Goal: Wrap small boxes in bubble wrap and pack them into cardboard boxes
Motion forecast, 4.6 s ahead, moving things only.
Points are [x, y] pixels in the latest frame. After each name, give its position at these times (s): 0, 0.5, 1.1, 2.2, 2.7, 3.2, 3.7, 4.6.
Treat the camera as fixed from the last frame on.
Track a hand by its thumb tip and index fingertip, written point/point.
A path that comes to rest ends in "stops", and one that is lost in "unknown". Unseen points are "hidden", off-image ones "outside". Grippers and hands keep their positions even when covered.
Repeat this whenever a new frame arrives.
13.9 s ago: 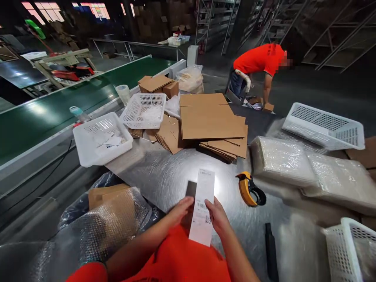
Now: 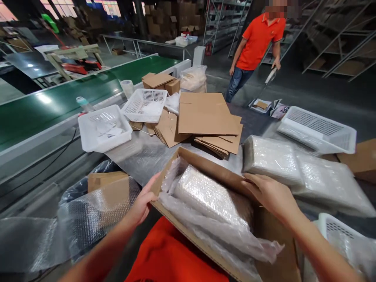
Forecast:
open cardboard box: [223, 218] [225, 213] [225, 213] [225, 213] [225, 213] [215, 214] [205, 210] [205, 207]
bubble-wrapped box: [213, 200] [216, 192] [216, 192] [216, 192] [219, 195] [218, 196] [212, 188] [209, 194]
air cushion sheet: [211, 231] [214, 207] [206, 223] [202, 221] [208, 225] stops
left hand: [158, 197]/[162, 175] [162, 180]/[164, 164] [188, 205]/[190, 209] [191, 196]/[193, 197] [193, 163]/[192, 176] [194, 166]/[183, 167] [216, 218]/[235, 207] [213, 224]/[227, 199]
right hand: [246, 183]/[244, 181] [246, 209]/[237, 203] [236, 228]/[222, 218] [232, 252]/[218, 244] [278, 239]/[265, 212] [276, 211]/[271, 193] [235, 201]/[265, 195] [239, 197]/[251, 192]

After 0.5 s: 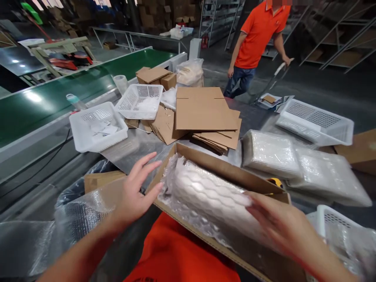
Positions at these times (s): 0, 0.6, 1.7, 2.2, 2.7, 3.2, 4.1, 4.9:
open cardboard box: [223, 213] [223, 213] [223, 213] [223, 213] [216, 212] [206, 208] [205, 205] [216, 210]
bubble-wrapped box: [211, 186] [211, 186] [211, 186] [219, 193] [218, 193] [212, 185] [209, 191] [213, 195]
air cushion sheet: [214, 205] [206, 222] [203, 219] [209, 223] stops
left hand: [159, 180]/[161, 163] [188, 204]/[190, 208] [191, 194]/[192, 196] [192, 160]/[191, 173] [193, 163]/[182, 165] [217, 216]/[236, 203] [214, 222]/[228, 195] [217, 221]/[235, 184]
right hand: [248, 207]/[238, 201] [238, 225]/[223, 216] [234, 248]/[220, 242] [282, 236]/[268, 209] [278, 207]/[272, 188] [236, 197]/[266, 189] [239, 193]/[251, 187] [288, 207]/[293, 202]

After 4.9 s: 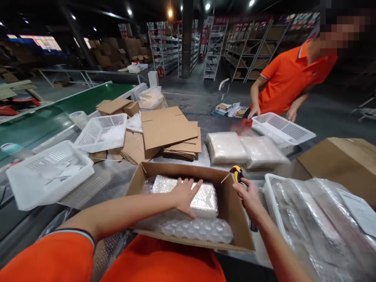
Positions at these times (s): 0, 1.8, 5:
open cardboard box: [189, 208] [211, 204] [211, 204]
air cushion sheet: [191, 230] [194, 225] [192, 198]
left hand: [194, 219]/[202, 180] [180, 245]/[191, 224] [166, 172]/[169, 170]
right hand: [232, 181]/[239, 178] [197, 202]/[188, 174] unknown

